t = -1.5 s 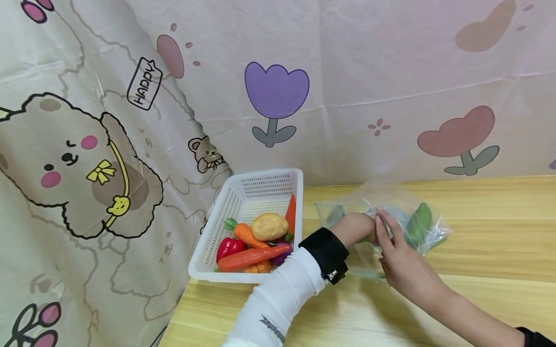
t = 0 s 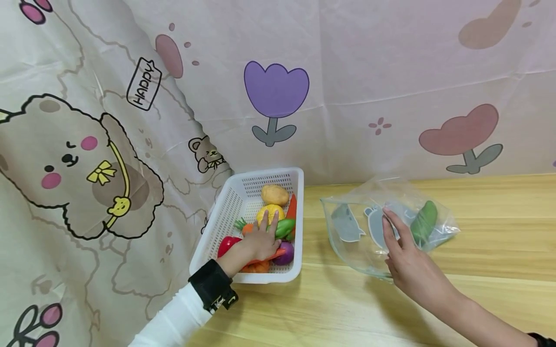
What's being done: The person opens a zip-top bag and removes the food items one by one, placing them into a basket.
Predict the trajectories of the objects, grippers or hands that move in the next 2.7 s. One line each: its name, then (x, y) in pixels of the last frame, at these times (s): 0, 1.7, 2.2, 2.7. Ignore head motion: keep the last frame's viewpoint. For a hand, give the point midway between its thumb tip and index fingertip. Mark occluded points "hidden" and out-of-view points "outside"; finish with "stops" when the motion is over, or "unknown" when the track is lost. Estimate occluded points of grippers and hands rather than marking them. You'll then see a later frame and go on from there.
clear zip-top bag: (387, 225) (374, 236) (386, 232) hidden
right hand: (394, 241) (361, 272) (375, 255) unknown

